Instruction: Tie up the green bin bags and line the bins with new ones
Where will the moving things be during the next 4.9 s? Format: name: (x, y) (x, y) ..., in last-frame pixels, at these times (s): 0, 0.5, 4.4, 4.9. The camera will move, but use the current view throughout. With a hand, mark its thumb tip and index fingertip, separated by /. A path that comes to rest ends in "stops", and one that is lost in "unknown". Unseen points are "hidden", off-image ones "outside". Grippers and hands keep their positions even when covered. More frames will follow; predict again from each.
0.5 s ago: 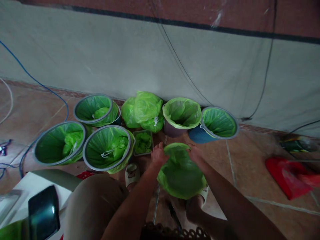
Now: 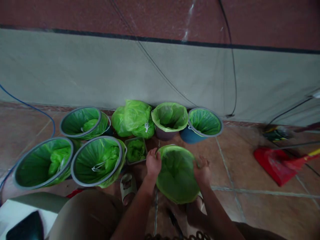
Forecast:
left hand: (158, 152)/(157, 148) (161, 155)/(161, 152) (167, 138)/(167, 138) (170, 146)/(168, 148)

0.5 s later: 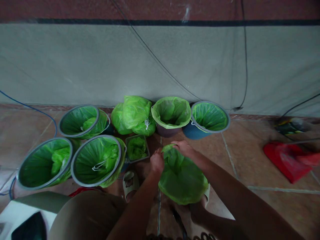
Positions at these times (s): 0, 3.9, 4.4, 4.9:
left hand: (162, 154)/(162, 150) (168, 136)/(168, 135) (172, 144)/(170, 145) (166, 148)/(168, 144)

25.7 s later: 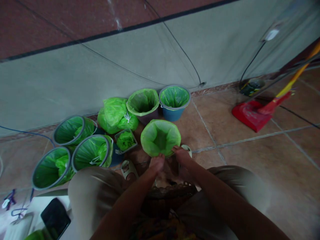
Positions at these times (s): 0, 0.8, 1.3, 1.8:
left hand: (161, 160)/(163, 158) (156, 162)/(159, 156) (166, 158)/(167, 152) (161, 159)/(163, 160)
right hand: (175, 153)/(171, 151) (173, 156)/(168, 154) (171, 150)/(167, 146) (176, 147)/(174, 149)

